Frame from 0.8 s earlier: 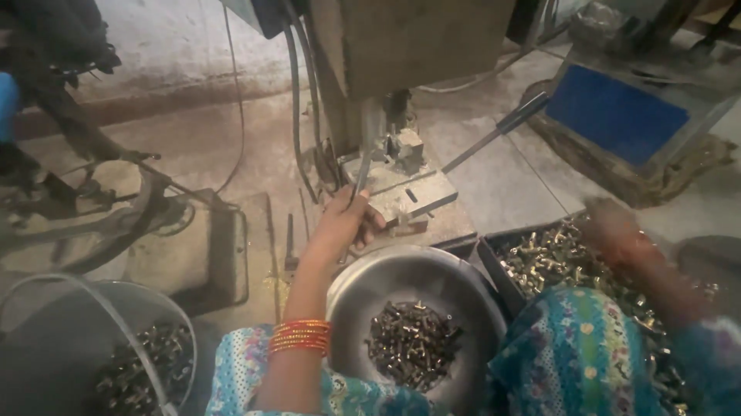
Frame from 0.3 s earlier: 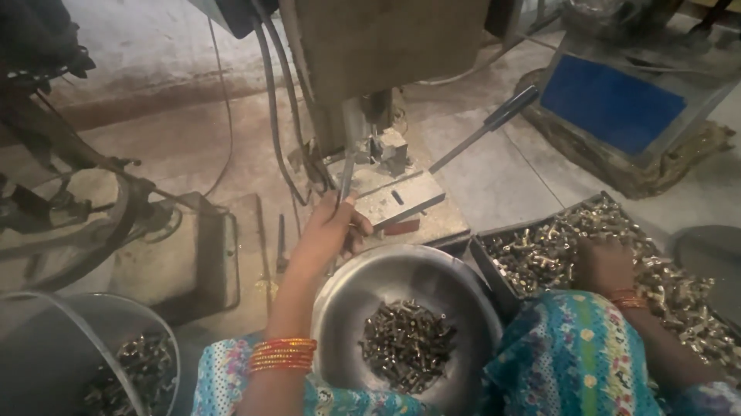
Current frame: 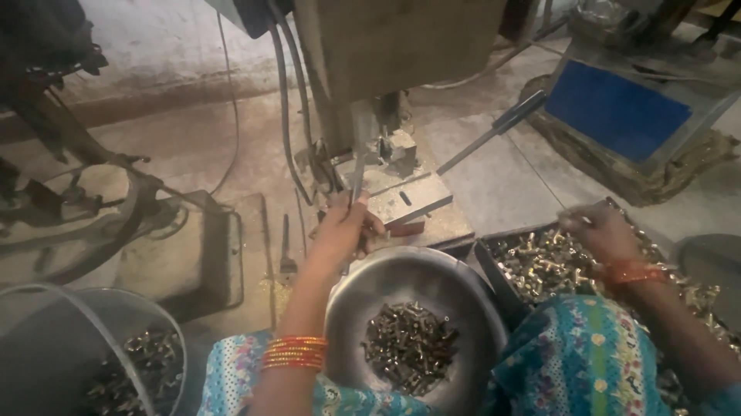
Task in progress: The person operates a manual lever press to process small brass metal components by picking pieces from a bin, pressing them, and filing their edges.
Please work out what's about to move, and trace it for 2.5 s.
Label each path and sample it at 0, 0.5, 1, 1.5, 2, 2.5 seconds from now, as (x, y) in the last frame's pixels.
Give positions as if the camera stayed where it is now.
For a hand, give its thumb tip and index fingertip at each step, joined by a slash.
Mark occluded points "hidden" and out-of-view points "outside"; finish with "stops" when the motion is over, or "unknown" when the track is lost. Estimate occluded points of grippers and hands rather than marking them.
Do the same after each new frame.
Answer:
small brass component: (565, 217) (420, 172) (412, 173) (388, 154) (374, 138) (374, 138)
left hand: (365, 196)/(368, 206) (364, 197)/(371, 199) (356, 195)/(362, 198) (375, 202)/(381, 212) (389, 204)/(394, 207) (378, 189)/(387, 181)
right hand: (563, 224)/(560, 218) (428, 188)/(415, 168) (426, 178)/(418, 166) (398, 164)/(390, 154) (514, 92)/(517, 91) (518, 111)/(506, 109)

